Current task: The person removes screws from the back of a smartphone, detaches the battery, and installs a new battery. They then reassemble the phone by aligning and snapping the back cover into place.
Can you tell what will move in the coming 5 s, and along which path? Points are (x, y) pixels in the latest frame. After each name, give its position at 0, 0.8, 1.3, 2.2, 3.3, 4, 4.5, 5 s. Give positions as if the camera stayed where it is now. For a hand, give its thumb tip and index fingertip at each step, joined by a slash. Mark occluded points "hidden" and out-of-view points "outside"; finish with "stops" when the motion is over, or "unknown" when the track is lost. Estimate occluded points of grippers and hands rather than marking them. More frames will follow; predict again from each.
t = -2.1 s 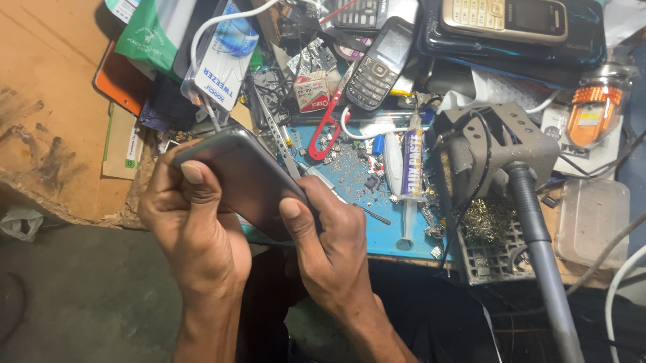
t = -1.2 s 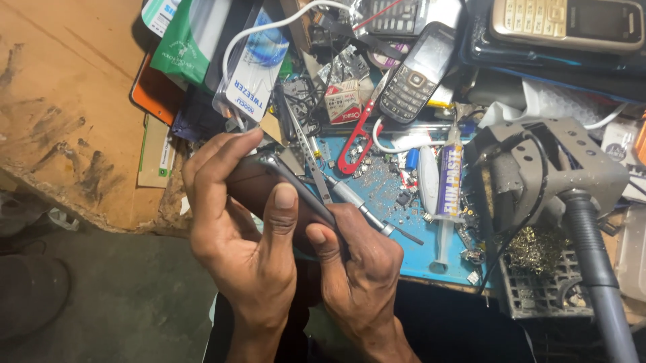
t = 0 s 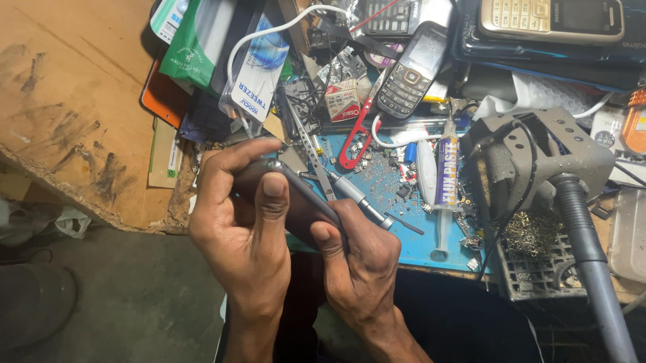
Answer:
dark gray smartphone: (293, 205) (293, 212) (295, 210) (351, 185) (375, 197) (368, 213) (373, 202) (368, 187)
left hand: (283, 179)/(273, 154) (220, 179)/(265, 157) (224, 180)/(265, 173) (314, 197)/(322, 186) (354, 204)/(331, 179) (356, 210)/(331, 205) (306, 213)/(314, 190) (304, 206)/(295, 166)
right hand: (316, 220)/(315, 219) (325, 227)/(324, 226) (331, 228)/(325, 229) (391, 206)/(358, 184) (394, 205)/(416, 189) (379, 212)/(400, 202) (395, 209)/(412, 195) (423, 205)/(426, 191)

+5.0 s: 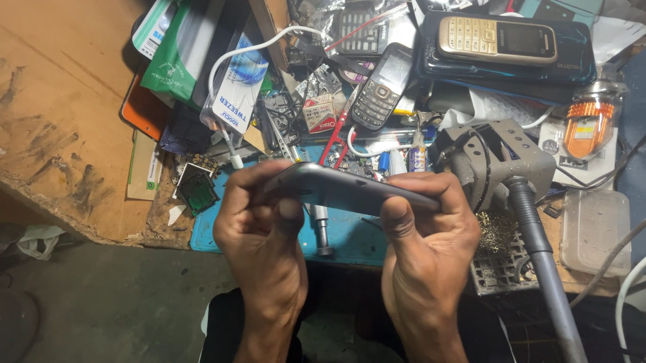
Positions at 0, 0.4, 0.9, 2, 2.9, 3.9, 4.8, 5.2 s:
dark gray smartphone: (346, 190) (338, 204) (384, 190) (346, 198) (352, 210) (350, 205) (354, 208) (358, 203)
left hand: (288, 207)/(279, 171) (302, 202)/(287, 189) (358, 203)/(348, 177) (320, 203)/(301, 187) (340, 210)/(315, 205) (336, 207)/(308, 206) (347, 210)/(319, 202) (295, 216)/(297, 194)
right hand: (394, 204)/(398, 193) (342, 219)/(346, 192) (406, 195)/(384, 178) (374, 210)/(382, 194) (374, 209)/(383, 198) (375, 206)/(408, 198) (368, 208)/(388, 197) (381, 208)/(396, 204)

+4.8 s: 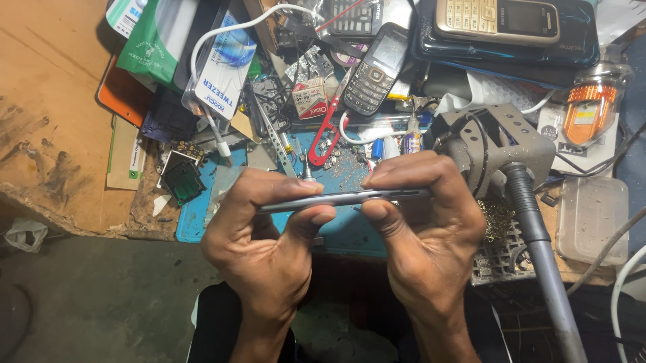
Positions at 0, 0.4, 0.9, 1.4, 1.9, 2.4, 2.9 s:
dark gray smartphone: (342, 200) (346, 194) (340, 202) (331, 195) (326, 193) (318, 185) (320, 191)
left hand: (334, 201)/(306, 193) (279, 208)/(283, 185) (273, 216)/(280, 201) (243, 214)/(265, 176) (208, 228)/(237, 211) (259, 171)/(237, 119) (251, 169)/(263, 162)
right hand: (357, 199)/(378, 187) (370, 198)/(386, 194) (366, 204)/(383, 197) (348, 218)/(373, 209) (332, 229)/(360, 161) (366, 195)/(389, 125) (390, 180)/(355, 164)

